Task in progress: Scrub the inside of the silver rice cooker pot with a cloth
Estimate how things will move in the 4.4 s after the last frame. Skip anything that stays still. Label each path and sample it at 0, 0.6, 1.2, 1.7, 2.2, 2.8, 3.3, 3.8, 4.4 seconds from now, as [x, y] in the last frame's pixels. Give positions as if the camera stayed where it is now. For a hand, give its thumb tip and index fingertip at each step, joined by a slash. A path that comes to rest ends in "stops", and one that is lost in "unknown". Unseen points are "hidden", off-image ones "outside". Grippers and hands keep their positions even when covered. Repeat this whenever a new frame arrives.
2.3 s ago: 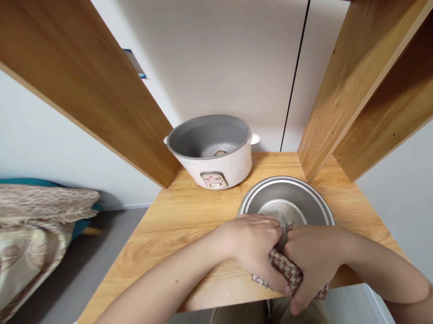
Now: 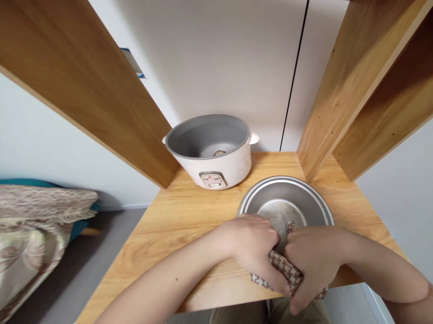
left hand: [291, 300]/[263, 265] [289, 299]/[262, 265] [289, 299]/[263, 264] [291, 300]/[263, 263] [294, 258]/[265, 253] [282, 246]/[259, 243] [290, 309]/[268, 271] [292, 305]/[266, 270] [294, 305]/[265, 271]
right hand: [296, 317]/[309, 283] [297, 319]/[309, 283] [296, 319]/[308, 283] [294, 319]/[314, 290] [296, 323]/[305, 287] outside/[315, 291] [298, 321]/[310, 285] [298, 322]/[302, 285] [297, 319]/[315, 290]

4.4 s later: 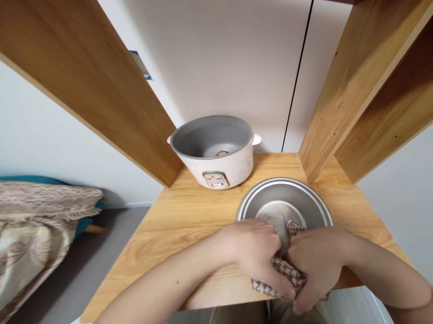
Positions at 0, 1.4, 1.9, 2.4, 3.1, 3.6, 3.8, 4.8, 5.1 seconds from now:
brown and white checkered cloth: [289, 272] [289, 271] [289, 271] [289, 271] [289, 272] [289, 271] [289, 271] [279, 283] [288, 274]
left hand: [295, 305]/[266, 270] [297, 304]/[267, 270] [295, 303]/[267, 269] [296, 303]/[268, 268] [296, 302]/[267, 269] [296, 303]/[267, 269] [296, 303]/[267, 270] [292, 288]/[264, 260] [287, 293]/[260, 259]
right hand: [298, 319]/[316, 290] [298, 321]/[298, 282] [298, 322]/[306, 286] [298, 322]/[305, 284] stops

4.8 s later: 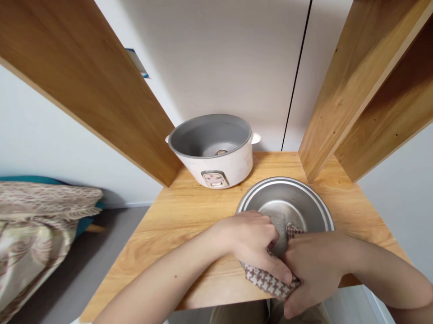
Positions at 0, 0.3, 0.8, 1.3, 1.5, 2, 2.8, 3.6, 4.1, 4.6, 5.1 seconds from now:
brown and white checkered cloth: [279, 283] [287, 273] stops
left hand: [292, 288]/[264, 260] [286, 292]/[260, 259] [303, 318]/[269, 271] [296, 317]/[270, 273] [295, 318]/[269, 271] [296, 316]/[269, 273] [295, 316]/[270, 271] [297, 314]/[269, 271] [295, 305]/[268, 267] [292, 309]/[268, 268] [291, 305]/[270, 262]

